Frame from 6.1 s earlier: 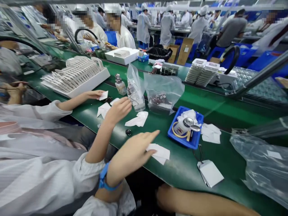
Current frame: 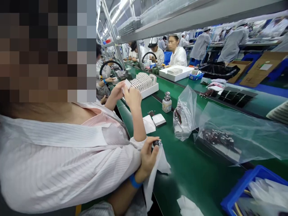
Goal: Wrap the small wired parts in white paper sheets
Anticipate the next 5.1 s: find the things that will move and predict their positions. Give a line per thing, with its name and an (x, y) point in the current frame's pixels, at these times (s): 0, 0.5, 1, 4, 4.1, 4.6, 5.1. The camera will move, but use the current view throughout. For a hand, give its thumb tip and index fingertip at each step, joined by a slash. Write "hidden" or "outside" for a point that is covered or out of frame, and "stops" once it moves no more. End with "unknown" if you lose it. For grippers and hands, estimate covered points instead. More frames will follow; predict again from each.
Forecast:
crumpled white wipe: (159, 163) (163, 164) (172, 170) (217, 146) (203, 159) stops
small black speckled clump: (157, 143) (161, 140) (167, 151) (154, 168) (156, 175) (163, 164) (163, 165)
smooth white wipe sheet: (189, 208) (189, 208) (189, 208) (189, 208) (189, 208) (189, 208) outside
left hand: (157, 147)/(160, 141) (158, 136)/(162, 135) (162, 149)/(168, 145) (151, 172)/(152, 164) (155, 176)/(157, 169) (162, 168)/(166, 162) (172, 189)/(179, 181)

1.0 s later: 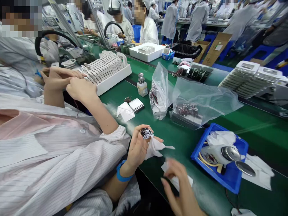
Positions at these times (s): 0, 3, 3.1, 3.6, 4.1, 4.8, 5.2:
crumpled white wipe: (154, 148) (188, 118) (178, 131) stops
small black speckled clump: (146, 133) (137, 152) (140, 157) (147, 145) stops
smooth white wipe sheet: (176, 177) (176, 177) (176, 177) (176, 177) (173, 176) (186, 196) (192, 199)
left hand: (141, 133)/(147, 127) (134, 157)/(134, 149) (139, 159)/(140, 152) (147, 149)/(149, 143) (157, 162)/(161, 154) (184, 188)/(181, 189) (184, 182)/(181, 189)
right hand: (145, 149)/(140, 132) (169, 153)/(172, 143) (168, 165)/(166, 152) (184, 178)/(180, 173) (180, 176)/(181, 177) (195, 189)/(191, 189) (202, 196)/(196, 194)

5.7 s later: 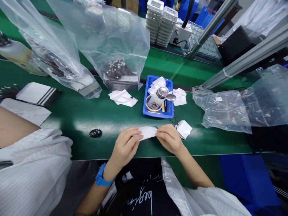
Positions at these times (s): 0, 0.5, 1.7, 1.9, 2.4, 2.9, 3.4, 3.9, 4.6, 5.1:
smooth white wipe sheet: (148, 133) (147, 138) (144, 143) (148, 142) (155, 136) (158, 137) stops
empty clear plastic bag: (224, 110) (224, 110) (224, 110) (224, 110) (224, 110) (224, 110) (226, 108) (227, 102) (214, 113) (214, 113)
white wired panel: (184, 129) (184, 129) (184, 129) (184, 129) (184, 129) (184, 129) (184, 129) (184, 129) (189, 128) (191, 125)
left hand: (137, 138)/(144, 138) (139, 137)/(140, 140) (144, 140)/(146, 143) (146, 141)/(148, 145) (141, 144)/(146, 136) (151, 148)/(157, 136) stops
right hand: (157, 135)/(153, 136) (155, 135)/(153, 133) (145, 140)/(143, 141) (148, 138)/(149, 137) (153, 129)/(151, 129) (186, 115)/(182, 114) (205, 108)/(217, 100) (218, 107)/(242, 96) (181, 133)/(191, 118) (184, 131)/(193, 116)

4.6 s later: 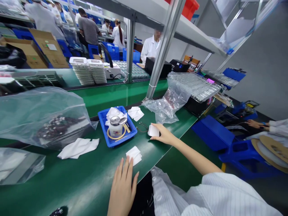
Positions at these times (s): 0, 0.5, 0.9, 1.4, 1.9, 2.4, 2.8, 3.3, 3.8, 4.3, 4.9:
white wired panel: (153, 131) (153, 128) (152, 130) (120, 191) (108, 178) (111, 174) (110, 176) (106, 168) (97, 167) (106, 168) (105, 167)
left hand: (136, 174)/(134, 158) (136, 174)/(133, 159) (130, 174)/(130, 161) unknown
right hand: (151, 139)/(151, 124) (151, 136)/(151, 121) (149, 138)/(150, 121) (132, 203)/(101, 190) (101, 172)/(94, 170) (103, 169)/(95, 172) (104, 169)/(102, 173) (103, 169)/(102, 172) (106, 174)/(97, 179) (104, 163)/(93, 168) (104, 161)/(95, 166)

